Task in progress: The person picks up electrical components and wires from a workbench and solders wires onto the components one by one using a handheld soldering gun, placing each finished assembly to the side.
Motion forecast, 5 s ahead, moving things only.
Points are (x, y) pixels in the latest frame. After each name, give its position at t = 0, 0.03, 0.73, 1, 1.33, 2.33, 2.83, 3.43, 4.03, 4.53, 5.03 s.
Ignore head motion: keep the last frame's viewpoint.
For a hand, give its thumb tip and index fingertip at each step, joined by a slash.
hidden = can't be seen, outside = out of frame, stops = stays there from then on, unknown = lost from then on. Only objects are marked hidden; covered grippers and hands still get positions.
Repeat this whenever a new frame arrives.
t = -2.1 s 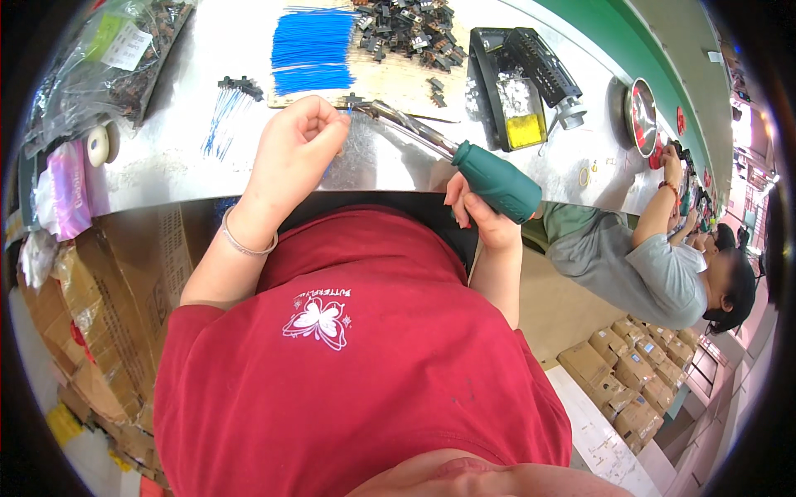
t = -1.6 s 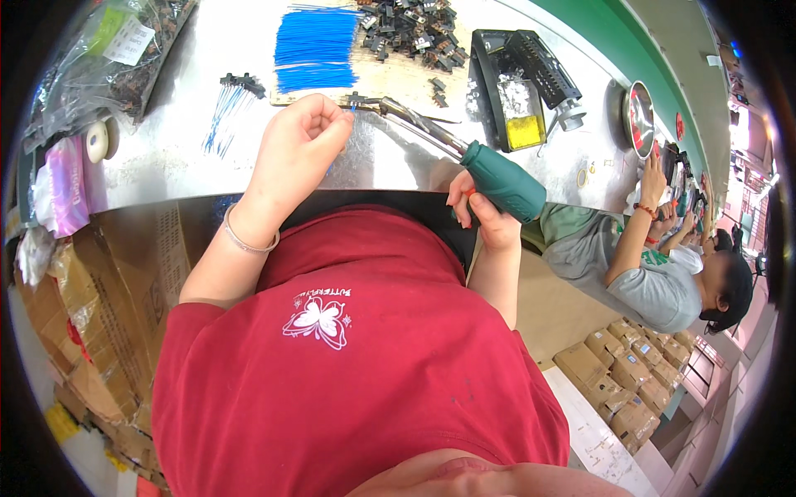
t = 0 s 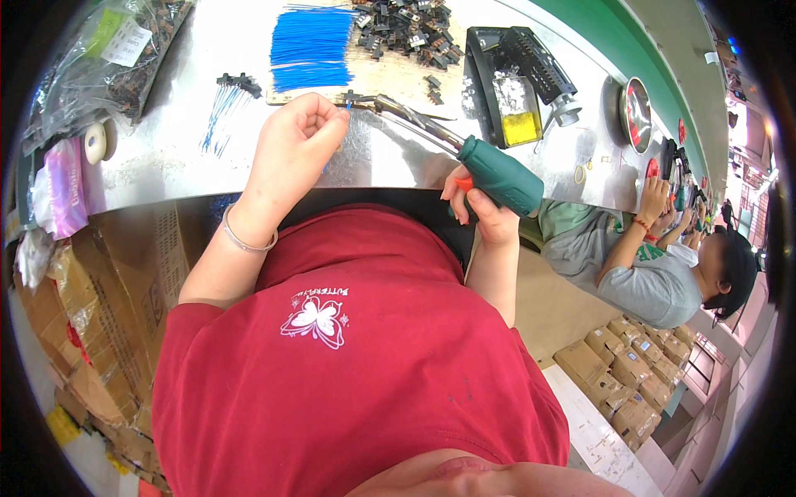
green soldering gun: (483, 164) (483, 164) (470, 168) (470, 168) (467, 167) (479, 161) (515, 162) (589, 232) (581, 240) (588, 236) (579, 203)
small black switch: (350, 97) (350, 97) (350, 97) (350, 97) (350, 97) (350, 97) (235, 91) hidden hidden hidden hidden
thin blue wires: (347, 107) (347, 107) (344, 109) (345, 109) (344, 110) (340, 135) (228, 118) hidden hidden hidden hidden
left hand: (343, 114)/(340, 128) (343, 114)/(340, 128) (343, 115)/(334, 127) (337, 116)/(336, 126) (339, 115)/(334, 126) (332, 119)/(329, 127) (220, 100)/(213, 99) (417, 167)/(415, 166) (514, 265)/(545, 233) (514, 254)/(544, 221) (530, 246)/(549, 226)
right hand: (468, 193)/(460, 168) (468, 193)/(459, 168) (451, 196)/(445, 171) (454, 196)/(446, 173) (450, 194)/(445, 178) (460, 189)/(453, 170) (495, 186)/(483, 169) (566, 247)/(556, 219) (562, 252)/(564, 234) (565, 251)/(573, 232) (566, 258)/(578, 226)

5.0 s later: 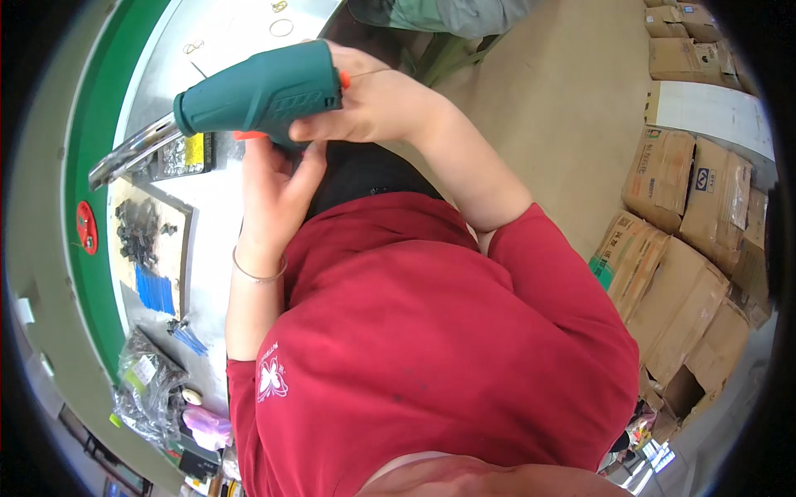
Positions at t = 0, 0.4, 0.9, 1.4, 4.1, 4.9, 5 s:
green soldering gun: (234, 102) (257, 117) (322, 120) (302, 120) hidden (374, 62) (390, 56)
left hand: (318, 145)/(299, 112) (321, 160)/(307, 134) (342, 169)/(328, 142) (334, 171)/(320, 146) (255, 239)/(255, 226) (177, 239)/(169, 233) (172, 248)/(162, 243)
right hand: (291, 136)/(273, 90) (406, 120)/(410, 108) (389, 160)/(388, 153) (385, 152)/(383, 155) unknown

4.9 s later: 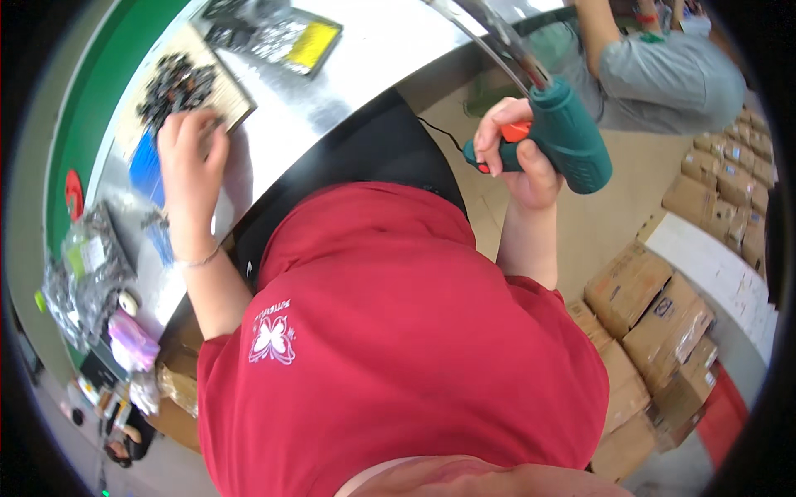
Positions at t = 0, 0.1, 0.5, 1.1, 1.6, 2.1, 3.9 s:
green soldering gun: (560, 117) (566, 118) (576, 122) (454, 124) (351, 128) (331, 135) (324, 155)
small black switch: (218, 122) (206, 127) (182, 169) (179, 177) (187, 175) stops
left hand: (217, 128)/(212, 116) (206, 134)/(199, 123) (180, 177)/(174, 169) (179, 184)/(171, 174) (169, 184)/(159, 175) (171, 179)/(165, 178) (204, 183)/(208, 194)
right hand: (530, 150)/(494, 114) (539, 149)/(504, 112) (547, 149)/(513, 111) (430, 171)/(395, 137) (334, 179)/(317, 155) (319, 181)/(308, 165) (315, 193)/(314, 191)

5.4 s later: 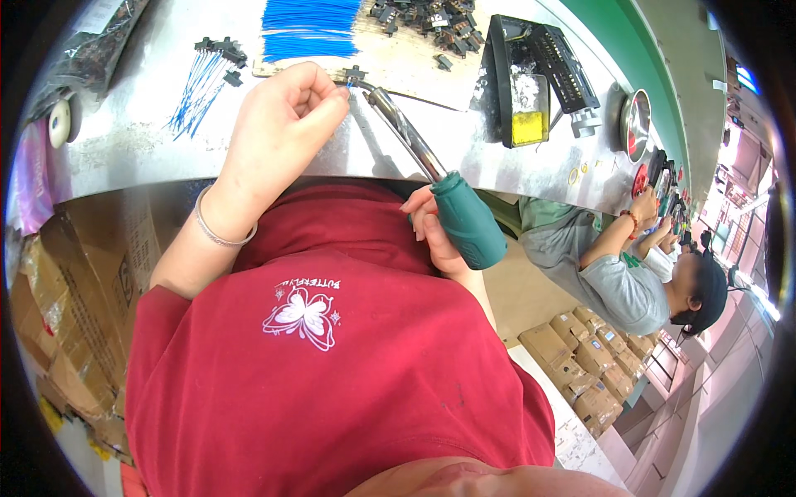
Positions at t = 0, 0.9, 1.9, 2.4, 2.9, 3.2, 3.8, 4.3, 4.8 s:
green soldering gun: (459, 203) (484, 205) (538, 170) stops
left hand: (340, 96)/(330, 111) (343, 95)/(330, 110) (294, 398)/(303, 425) (389, 493)/outside (396, 492)/outside (389, 476)/(409, 494) (395, 486)/outside (394, 464)/(422, 481) (380, 486)/outside
right hand: (416, 213)/(413, 207) (439, 204)/(436, 203) (511, 186)/(496, 167) stops

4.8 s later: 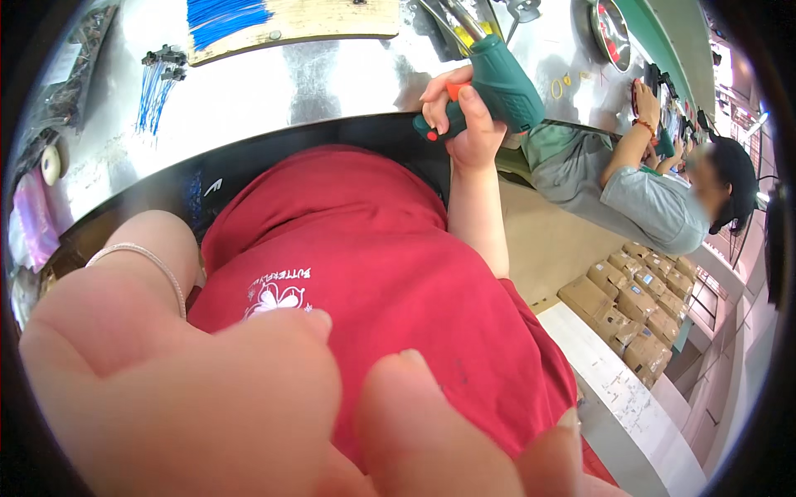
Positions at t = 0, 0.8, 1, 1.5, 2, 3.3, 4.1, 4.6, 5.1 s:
green soldering gun: (498, 70) (515, 72) (513, 73) (518, 82) (519, 84) (486, 79) stops
left hand: (345, 460)/(381, 490) (362, 71)/(436, 48) (349, 70)/(431, 46) (354, 4)/outside outside (270, 43)/(281, 25) (237, 24)/(234, 20) stops
right hand: (469, 92)/(451, 81) (492, 90)/(469, 77) (494, 91)/(464, 84) (491, 99)/(472, 84) (492, 102)/(474, 85) (452, 101)/(439, 86) stops

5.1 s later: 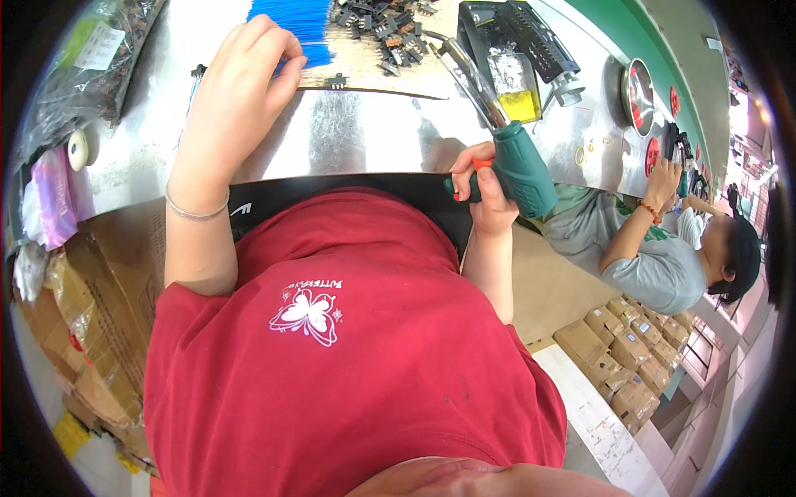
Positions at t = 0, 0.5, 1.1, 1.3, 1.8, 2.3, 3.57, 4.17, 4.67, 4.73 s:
green soldering gun: (517, 154) (501, 169) (459, 191) (457, 190) (455, 187) (459, 190) (463, 188) (532, 152) stops
small black switch: (336, 82) (336, 82) (336, 82) (336, 82) (336, 82) (336, 82) (336, 82) (336, 82) (237, 68) (224, 78)
thin blue wires: (292, 61) (320, 128) (330, 92) (333, 91) (333, 92) (333, 92) (332, 95) (329, 121) (230, 102) (215, 108)
left hand: (293, 59)/(288, 53) (331, 100)/(334, 105) (333, 104)/(327, 111) (335, 103)/(327, 112) (335, 102)/(326, 113) (335, 103)/(325, 114) (335, 111)/(328, 117) (316, 100)/(319, 107) (239, 90)/(237, 99) (214, 92)/(210, 97)
right hand: (484, 172)/(473, 154) (468, 188)/(459, 168) (424, 204)/(420, 202) (422, 207)/(419, 205) (421, 202)/(416, 201) (424, 199)/(420, 192) (425, 203)/(421, 192) (504, 170)/(490, 156) stops

